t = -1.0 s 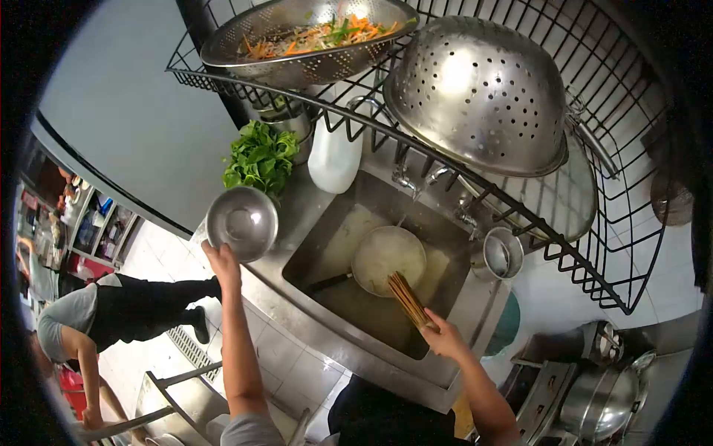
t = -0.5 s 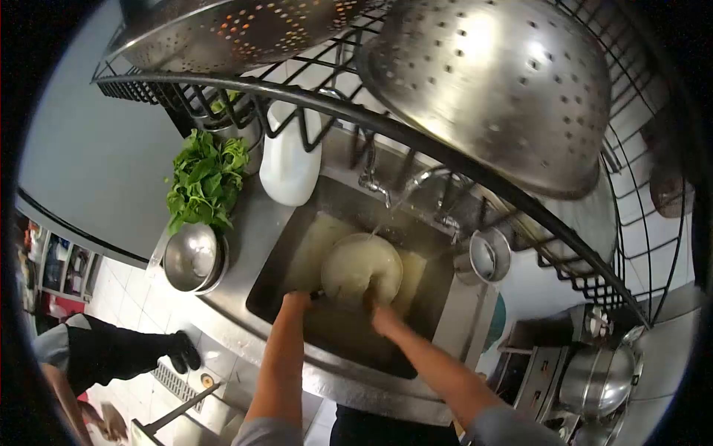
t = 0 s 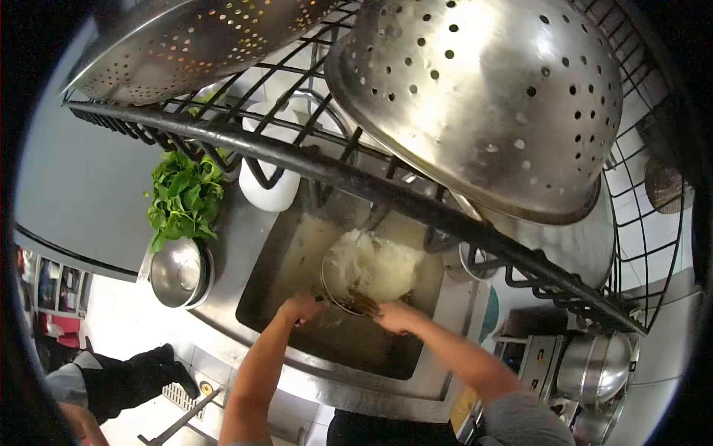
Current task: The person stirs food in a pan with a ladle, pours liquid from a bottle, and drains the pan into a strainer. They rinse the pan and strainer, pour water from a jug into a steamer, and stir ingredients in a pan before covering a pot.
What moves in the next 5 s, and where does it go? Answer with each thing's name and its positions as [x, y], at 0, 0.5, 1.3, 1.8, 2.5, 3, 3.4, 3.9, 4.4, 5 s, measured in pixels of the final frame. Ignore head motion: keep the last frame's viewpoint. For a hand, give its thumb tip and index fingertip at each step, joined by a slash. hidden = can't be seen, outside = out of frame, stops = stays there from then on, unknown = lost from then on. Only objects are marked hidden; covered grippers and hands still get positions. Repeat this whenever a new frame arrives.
frying pan with black handle: [359, 272] [346, 275] [342, 263] [337, 260] [352, 264] [345, 263] [343, 262] [337, 262] [343, 261] [335, 259]
bamboo wok brush: [368, 304] [372, 275] [353, 281] [341, 286] [375, 291] [346, 296] [338, 287] [346, 282] [375, 273] [357, 279]
left hand: [324, 307]/[309, 316] [325, 305]/[307, 305] [315, 292]/[293, 289] [311, 295]/[296, 291] [304, 289]/[299, 281] [314, 295]/[296, 291] [312, 294]/[293, 294] [313, 296]/[292, 296] [308, 288]/[292, 284] [305, 294]/[293, 296]
right hand: [375, 312]/[379, 308] [379, 298]/[383, 294] [363, 299]/[363, 293] [357, 297]/[356, 283] [383, 312]/[384, 292] [364, 303]/[364, 292] [357, 288]/[361, 276] [359, 289]/[359, 281] [379, 300]/[376, 284] [364, 293]/[366, 281]

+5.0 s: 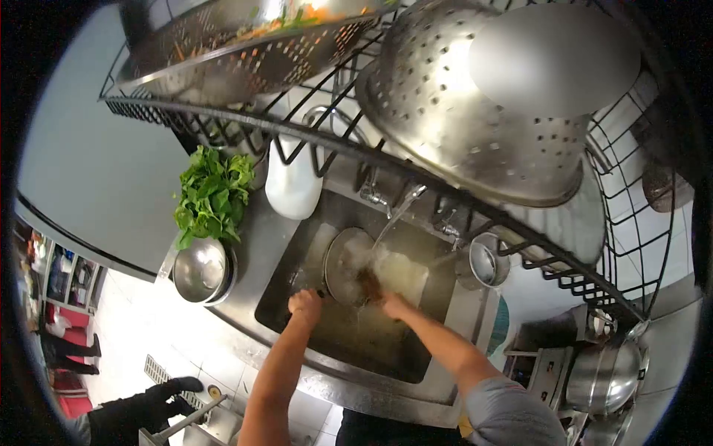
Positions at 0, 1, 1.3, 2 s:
frying pan with black handle: [352, 266] [346, 275] [343, 266] [357, 287]
bamboo wok brush: [372, 288] [354, 305] [359, 328] [394, 279]
left hand: [323, 300]/[310, 301] [328, 350]/[322, 351] [319, 346]/[313, 340] [339, 363]/[330, 366]
right hand: [379, 301]/[381, 290] [379, 325]/[376, 302] [389, 340]/[383, 316] [399, 309]/[400, 289]

